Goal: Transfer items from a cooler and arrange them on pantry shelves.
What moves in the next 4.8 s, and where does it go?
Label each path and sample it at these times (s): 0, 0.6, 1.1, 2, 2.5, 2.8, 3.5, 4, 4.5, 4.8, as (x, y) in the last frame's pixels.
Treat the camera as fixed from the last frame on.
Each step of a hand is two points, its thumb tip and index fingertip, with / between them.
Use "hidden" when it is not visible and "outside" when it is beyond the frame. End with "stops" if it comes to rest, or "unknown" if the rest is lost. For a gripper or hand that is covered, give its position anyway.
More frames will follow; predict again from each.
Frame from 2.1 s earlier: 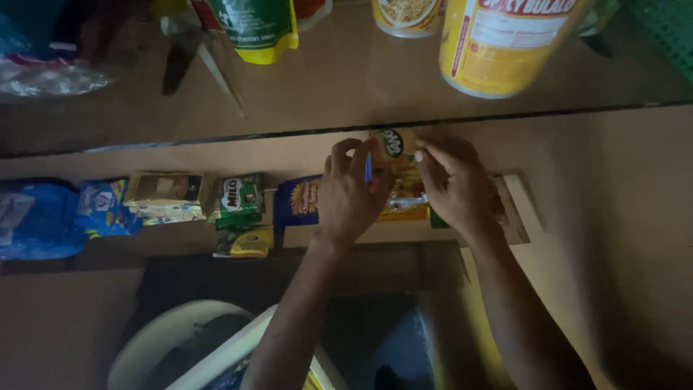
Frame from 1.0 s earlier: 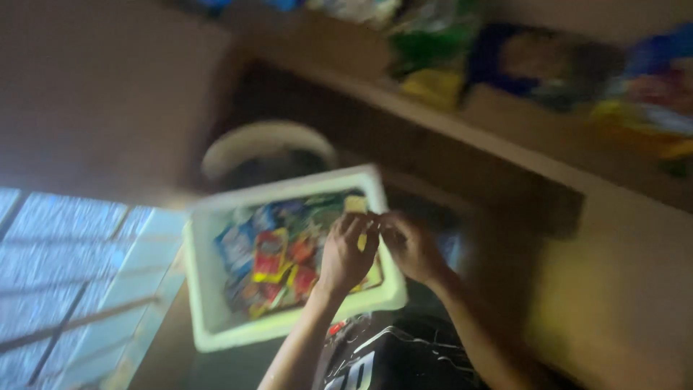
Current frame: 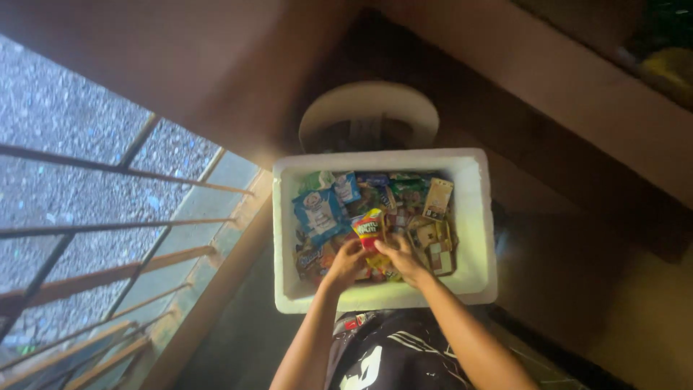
red Datu Puti pouch: (369, 231) (687, 172) hidden hidden outside outside hidden hidden hidden hidden
left hand: (372, 247)/(373, 242) (633, 89)/(594, 77) unknown
right hand: (378, 243)/(384, 236) (610, 191)/(595, 126) unknown

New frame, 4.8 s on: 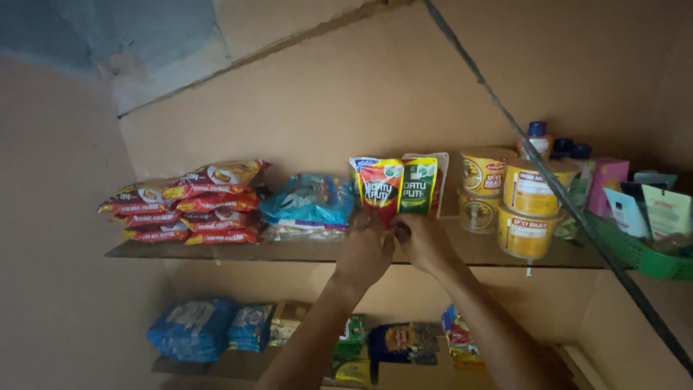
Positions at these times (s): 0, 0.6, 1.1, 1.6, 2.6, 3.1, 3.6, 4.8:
left hand: (391, 237)/(374, 213) (345, 306)/(344, 286) outside outside outside outside outside outside
right hand: (396, 230)/(394, 226) (380, 260)/(375, 246) outside outside outside outside outside outside

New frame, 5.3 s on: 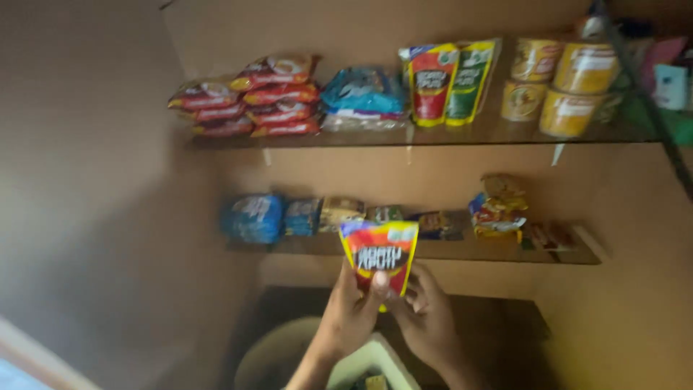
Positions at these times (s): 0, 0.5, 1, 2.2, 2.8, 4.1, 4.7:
red Datu Puti pouch: (380, 261) (487, 78) (493, 80) (492, 90) stops
large blue Bear Brand milk pack: outside outside outside outside outside (324, 323) (375, 243)
left hand: (380, 270)/(377, 254) (476, 96)/(465, 78) (480, 100)/(467, 82) (410, 223)/(405, 209) outside (292, 306)/(297, 306) (363, 213)/(364, 211)
right hand: (387, 292)/(392, 264) (486, 104)/(502, 81) (500, 105)/(524, 80) (422, 224)/(415, 214) outside (352, 354)/(345, 334) (411, 279)/(415, 271)

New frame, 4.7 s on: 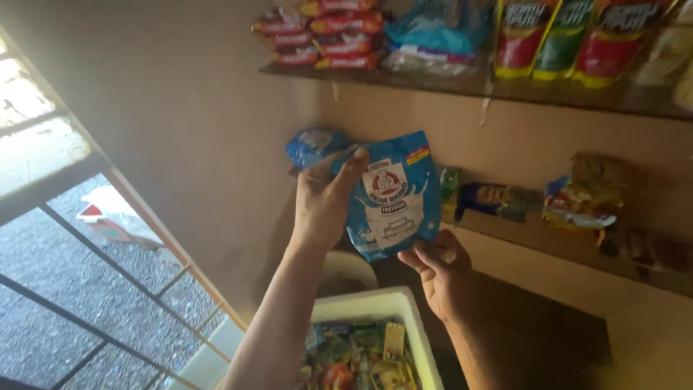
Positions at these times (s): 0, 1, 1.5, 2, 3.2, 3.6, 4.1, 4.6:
large blue Bear Brand milk pack: (391, 196) (461, 156) (438, 169) (430, 182) (324, 232) (316, 135) (310, 128) (318, 127)
left hand: (363, 156)/(371, 155) (407, 116)/(402, 109) (388, 142)/(407, 132) (368, 155)/(387, 135) (306, 245)/(306, 243) (300, 137)/(297, 121) (308, 138)/(302, 122) (317, 150)/(301, 119)
right hand: (419, 243)/(429, 237) (492, 220)/(484, 194) (458, 244)/(454, 245) (486, 229)/(500, 181) (335, 248)/(350, 229) (329, 134)/(350, 122) (310, 136)/(314, 122) (312, 161)/(313, 125)

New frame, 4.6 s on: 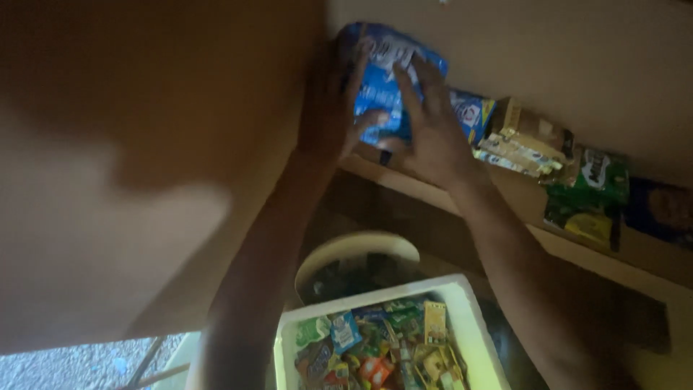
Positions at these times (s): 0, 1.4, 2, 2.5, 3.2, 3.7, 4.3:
left hand: (391, 121)/(365, 48) (361, 133)/(343, 104) (351, 137)/(339, 121) (384, 146)/(378, 144) (372, 147)/(369, 154) (384, 134)/(341, 86) (380, 138)/(366, 69)
right hand: (380, 142)/(396, 68) (382, 142)/(422, 89) (385, 132)/(432, 82) (388, 127)/(430, 77) (392, 128)/(430, 77) (388, 132)/(426, 74) (393, 121)/(410, 71)

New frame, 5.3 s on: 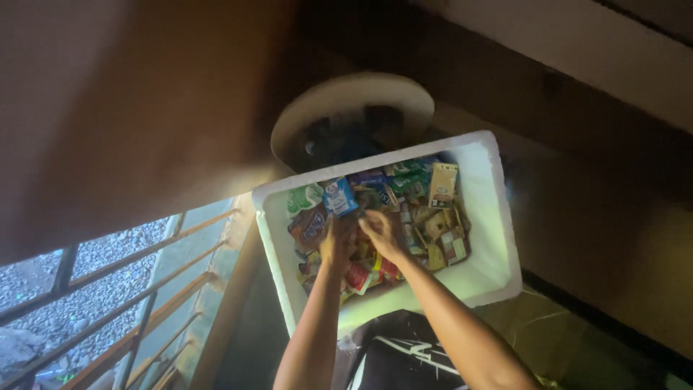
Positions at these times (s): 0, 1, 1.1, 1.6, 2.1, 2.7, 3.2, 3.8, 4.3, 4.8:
small blue Bear Brand sachet: (340, 197) outside hidden hidden hidden hidden outside hidden outside outside
left hand: (340, 217)/(344, 214) outside/(648, 373) outside unknown
right hand: (359, 220)/(364, 211) (675, 381)/(653, 317) outside unknown

